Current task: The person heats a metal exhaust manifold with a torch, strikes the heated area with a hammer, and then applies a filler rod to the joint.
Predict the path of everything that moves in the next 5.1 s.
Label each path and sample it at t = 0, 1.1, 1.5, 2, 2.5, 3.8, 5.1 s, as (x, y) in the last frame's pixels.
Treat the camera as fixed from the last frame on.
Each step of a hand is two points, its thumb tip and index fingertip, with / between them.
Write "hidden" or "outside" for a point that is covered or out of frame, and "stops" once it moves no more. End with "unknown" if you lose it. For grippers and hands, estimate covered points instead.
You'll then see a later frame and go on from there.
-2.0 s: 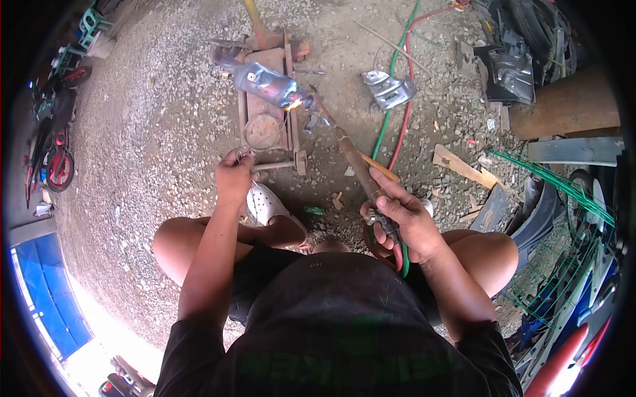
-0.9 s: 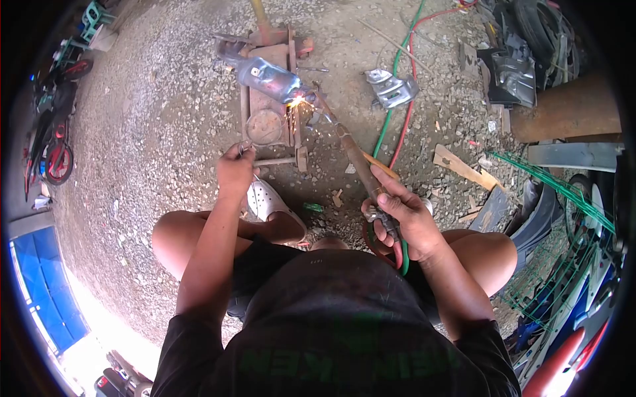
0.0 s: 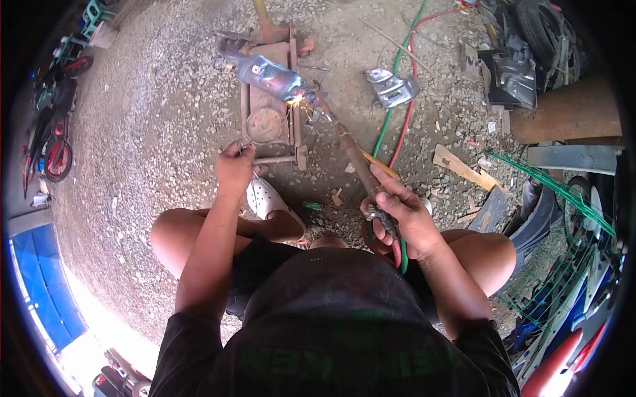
gas welding torch: (359, 162) (356, 163) (355, 163) (354, 162) (353, 163) (340, 160) (338, 159)
right hand: (379, 194)/(374, 172) (375, 196)/(371, 171) (377, 196)/(372, 171) (375, 195)/(370, 170) (374, 196)/(369, 171) (356, 225)/(358, 179) (357, 211)/(357, 178)

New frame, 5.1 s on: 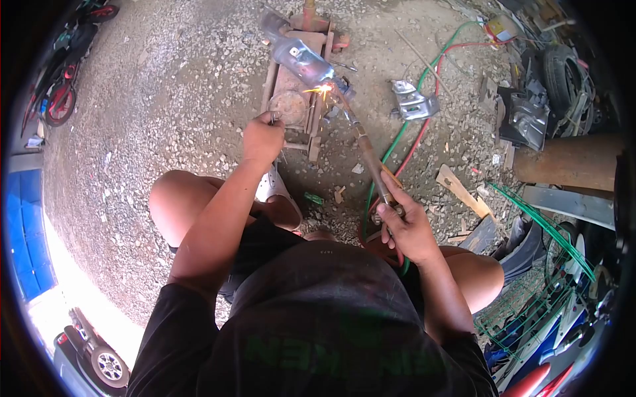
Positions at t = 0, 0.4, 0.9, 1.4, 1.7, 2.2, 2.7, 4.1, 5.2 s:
gas welding torch: (369, 155) (368, 154) (369, 155) (369, 154) (370, 154) (372, 155) (373, 156) (371, 154) (389, 144)

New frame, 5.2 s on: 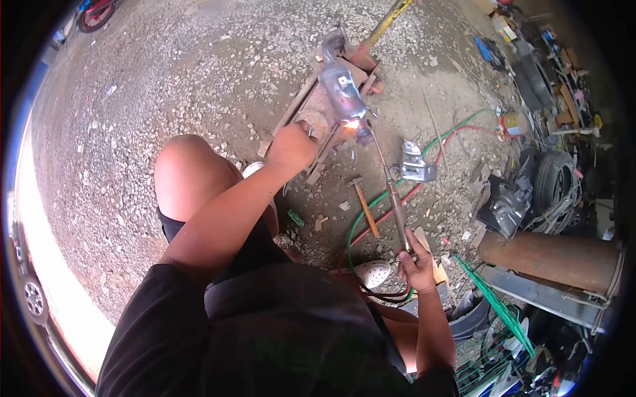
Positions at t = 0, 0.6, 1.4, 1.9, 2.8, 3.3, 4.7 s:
gas welding torch: (394, 197) (387, 189) stops

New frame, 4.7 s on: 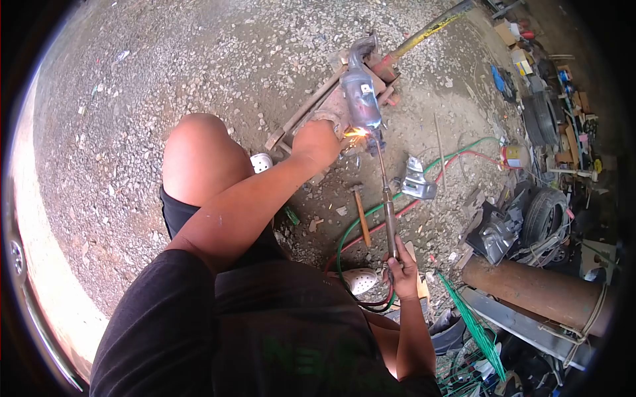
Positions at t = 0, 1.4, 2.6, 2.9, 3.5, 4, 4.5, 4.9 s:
thin bent filler rod: (336, 129) (338, 129) (338, 146) (335, 154) (331, 154) (331, 148) stops
left hand: (331, 139)/(328, 134) (333, 138)/(330, 132) (331, 153)/(326, 148) (331, 164)/(320, 156) (320, 165)/(316, 161) (322, 162)/(315, 155) (322, 159)/(315, 147) (321, 158)/(314, 146)

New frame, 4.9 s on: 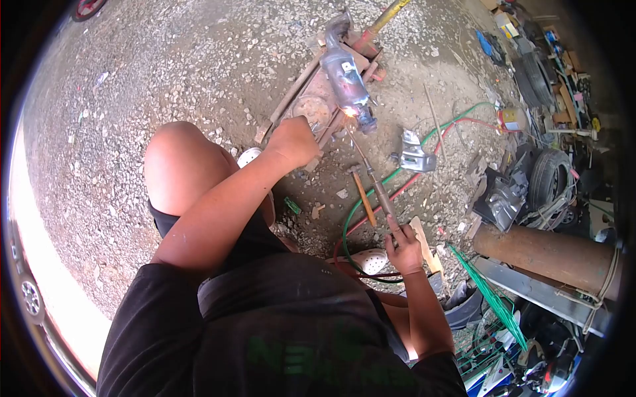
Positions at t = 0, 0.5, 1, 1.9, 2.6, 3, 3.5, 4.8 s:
gas welding torch: (378, 187) (377, 186) (378, 185) (418, 180) (403, 191) stops
thin bent filler rod: (316, 127) (315, 126) (315, 125) (323, 85) (321, 92) (325, 92) stops
left hand: (308, 143)/(300, 131) (306, 140)/(300, 130) (306, 139)/(299, 128) (320, 100)/(317, 84) (316, 103)/(312, 98) (320, 104)/(316, 95) (324, 105)/(322, 97) (326, 106)/(323, 97)
right hand: (389, 236)/(390, 216) (388, 236)/(389, 216) (388, 236)/(389, 215) (416, 243)/(426, 216) (410, 237)/(409, 217) stops

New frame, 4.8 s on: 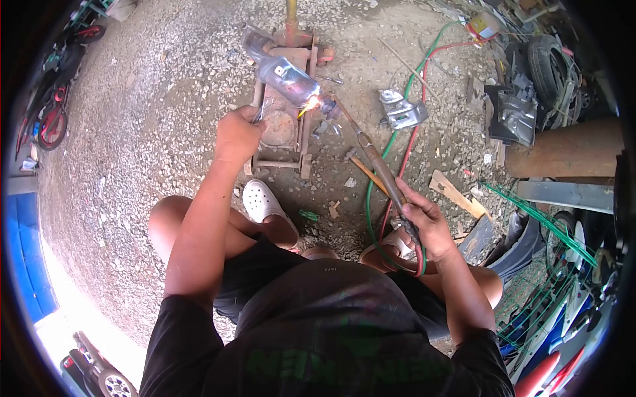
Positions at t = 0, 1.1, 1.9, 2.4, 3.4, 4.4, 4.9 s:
right hand: (405, 207)/(398, 183) (404, 208)/(398, 184) (401, 208)/(396, 186) (400, 210)/(397, 187) (395, 213)/(393, 187) stops

